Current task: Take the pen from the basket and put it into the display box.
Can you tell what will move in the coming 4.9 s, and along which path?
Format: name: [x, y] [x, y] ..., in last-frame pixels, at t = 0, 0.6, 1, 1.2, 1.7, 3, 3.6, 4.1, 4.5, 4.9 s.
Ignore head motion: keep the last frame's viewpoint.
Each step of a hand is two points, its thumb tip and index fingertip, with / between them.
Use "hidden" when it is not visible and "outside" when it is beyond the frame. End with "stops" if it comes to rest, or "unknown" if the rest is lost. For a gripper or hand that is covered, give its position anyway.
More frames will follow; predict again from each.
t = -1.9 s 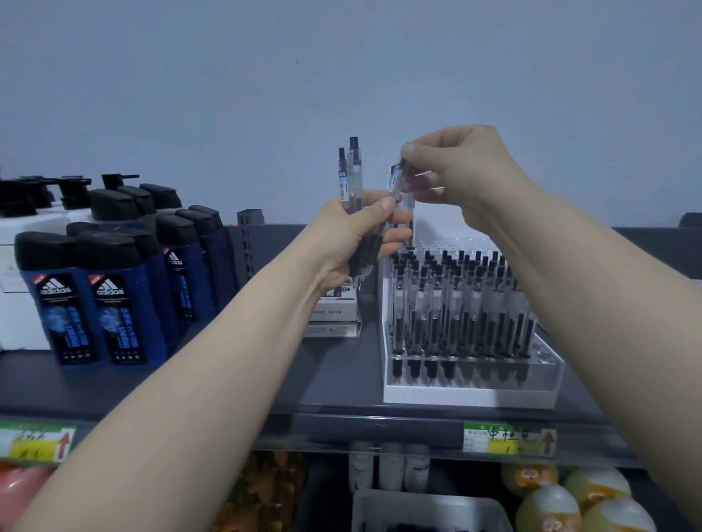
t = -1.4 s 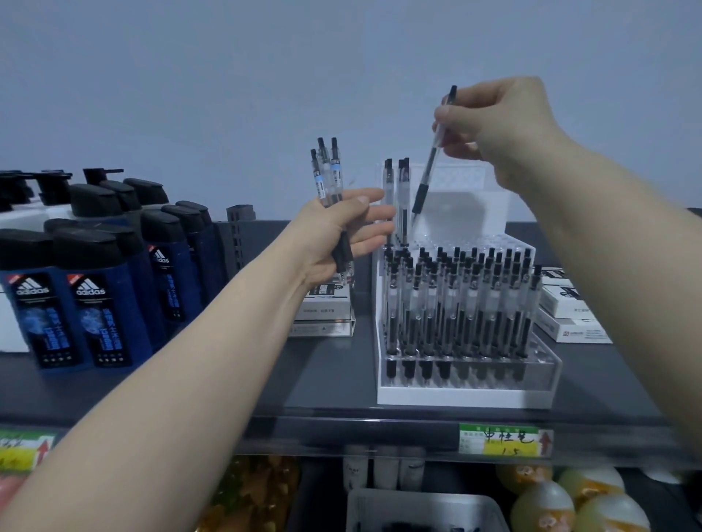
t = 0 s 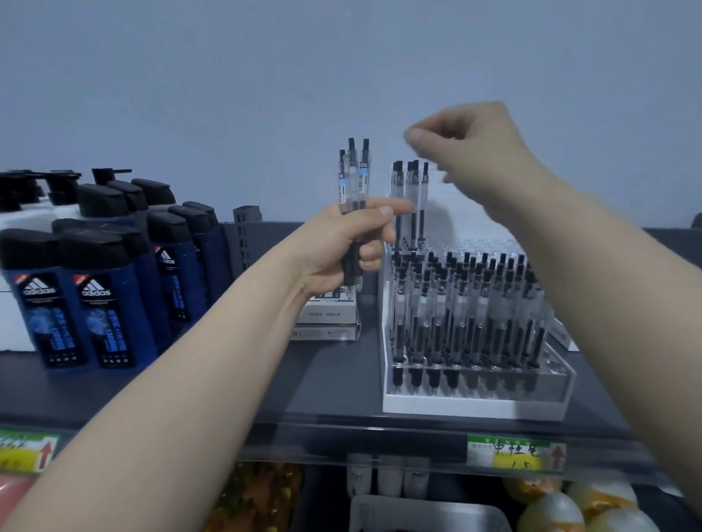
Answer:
black gel pen: hidden [406, 173] [445, 181] [432, 199] [425, 205] hidden hidden hidden hidden hidden
black gel pen: hidden hidden hidden hidden hidden [352, 213] [386, 190] [446, 149] [439, 197] [433, 206]
left hand: [391, 215]/[410, 213] [398, 183]/[417, 196] [378, 189]/[396, 199] [380, 193]/[399, 201] [393, 192]/[408, 213] [386, 196]/[405, 198] [424, 199]/[425, 210] [415, 193]/[404, 188] [396, 241]/[390, 239] [393, 243]/[393, 244]
right hand: [409, 130]/[406, 135] [407, 142]/[408, 139] [441, 152]/[449, 146] [426, 180]/[435, 174] [413, 133]/[414, 138] [429, 187]/[435, 176] [385, 152]/[380, 144] [444, 118]/[450, 105] [432, 176]/[439, 164] [420, 195]/[437, 187]

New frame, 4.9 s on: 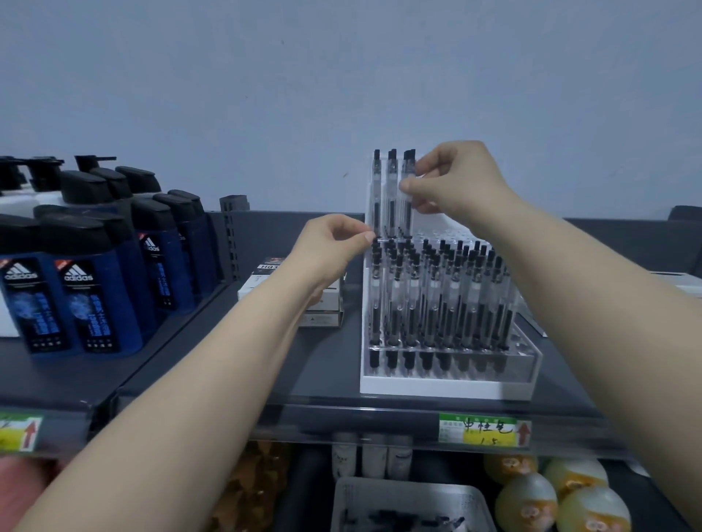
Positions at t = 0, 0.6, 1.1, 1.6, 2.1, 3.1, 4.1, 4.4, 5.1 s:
left hand: [372, 231]/[371, 232] [407, 242]/[391, 199] [361, 460]/[344, 404] outside outside outside outside outside outside
right hand: [398, 184]/[415, 175] [463, 227]/[468, 177] [517, 490]/[518, 421] outside outside/[426, 528] [437, 511]/[429, 511] outside [426, 518]/[430, 521] [390, 494]/[393, 501]

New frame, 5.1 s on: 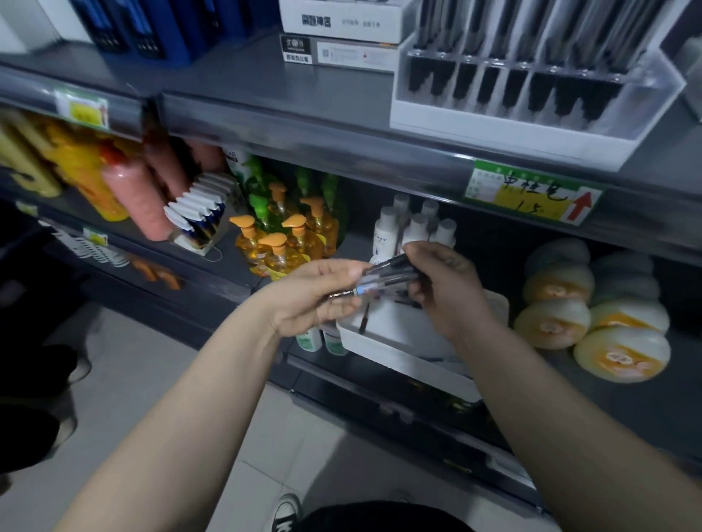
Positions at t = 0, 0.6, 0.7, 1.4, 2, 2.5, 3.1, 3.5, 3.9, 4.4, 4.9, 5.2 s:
bunch of black gel pens: [378, 280] [261, 252] [255, 250] [242, 285] [267, 110] outside outside outside outside outside outside outside
black gel pen: hidden hidden hidden [268, 257] [321, 30] outside outside outside outside stops
left hand: [375, 278]/[379, 280] [263, 233]/[277, 222] [258, 227]/[270, 218] [288, 242]/[302, 256] [320, 39]/[337, 57] outside outside outside outside outside outside outside
right hand: [404, 248]/[404, 251] [317, 262]/[315, 260] [308, 271]/[308, 265] [290, 214]/[284, 228] outside outside outside outside outside outside outside outside

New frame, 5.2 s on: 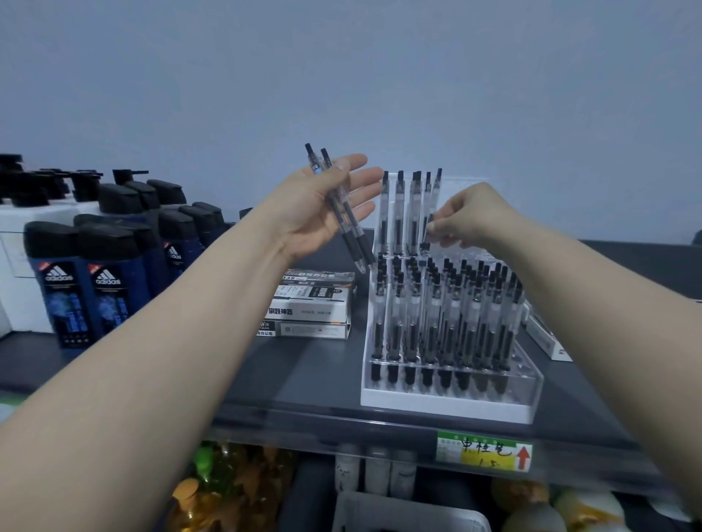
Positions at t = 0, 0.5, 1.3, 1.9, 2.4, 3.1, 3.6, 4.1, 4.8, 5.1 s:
black gel pen: hidden hidden [432, 176] [434, 200] [429, 212] [437, 209] [443, 212] [429, 212] stops
black gel pen: hidden hidden [332, 216] [348, 232] [352, 228] [349, 233] [353, 234] [354, 231] [402, 189] [448, 173]
left hand: [349, 165]/[370, 164] [350, 158]/[372, 157] [343, 170]/[358, 177] [352, 197]/[361, 197] [357, 192]/[366, 187] [355, 197]/[365, 191] [357, 198]/[370, 192] [358, 196]/[369, 190] [394, 147]/[401, 140] [369, 196]/[368, 183]
right hand: [428, 228]/[433, 229] [427, 228]/[436, 226] [416, 185]/[433, 186] [420, 214]/[436, 212] [417, 233]/[440, 241] [426, 232]/[435, 231] [431, 204]/[442, 211] [423, 194]/[435, 194] [406, 189]/[399, 190] [446, 179]/[449, 173]

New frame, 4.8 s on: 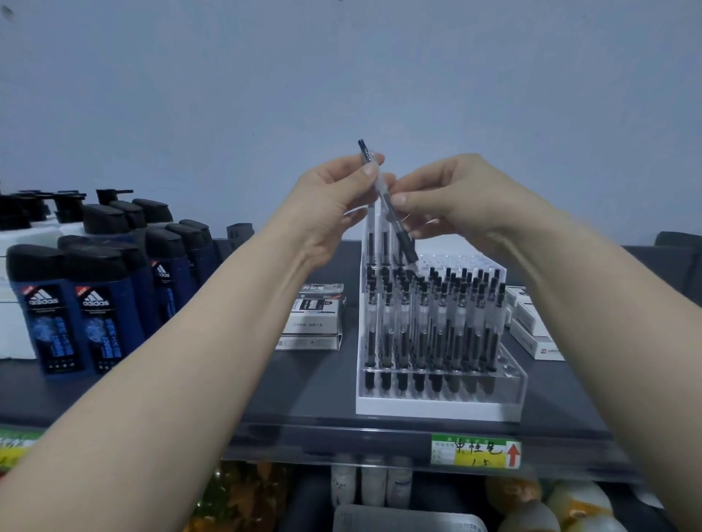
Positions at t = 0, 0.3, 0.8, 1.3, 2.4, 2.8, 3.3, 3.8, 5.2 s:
black gel pen: [388, 204] [430, 188] [416, 227] [415, 227] hidden hidden hidden hidden hidden
left hand: [378, 165]/[385, 159] [356, 210]/[354, 198] [368, 263]/[367, 258] [347, 259]/[345, 241] outside outside outside outside outside
right hand: [391, 203]/[385, 204] [428, 193]/[430, 187] [420, 243]/[423, 242] [438, 219]/[445, 200] outside outside outside outside outside

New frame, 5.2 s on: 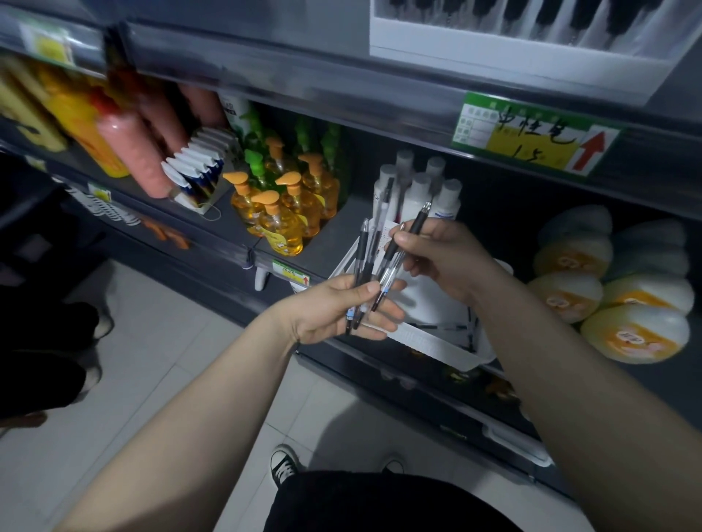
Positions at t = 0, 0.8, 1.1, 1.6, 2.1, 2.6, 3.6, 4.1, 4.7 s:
bunch of black gel pens: [373, 263] [264, 270] [149, 252] [101, 221] [61, 259] [101, 239] outside outside outside
black gel pen: hidden hidden hidden hidden [233, 266] [277, 215] [267, 231] hidden hidden
black gel pen: hidden hidden hidden hidden hidden hidden hidden [229, 236] [202, 195]
left hand: [379, 285]/[403, 291] [328, 285]/[351, 301] [272, 258]/[289, 272] [242, 219]/[259, 225] [247, 245]/[255, 260] [242, 229]/[257, 236] [261, 278]/[272, 284] [231, 273]/[247, 274] [201, 217]/[221, 218]
right hand: [393, 239]/[390, 240] [320, 243]/[315, 234] [285, 213]/[284, 214] [263, 269]/[258, 262] [239, 214]/[237, 209] [324, 214]/[323, 214] [249, 211]/[245, 207] [241, 189]/[242, 191] [254, 219]/[249, 213]

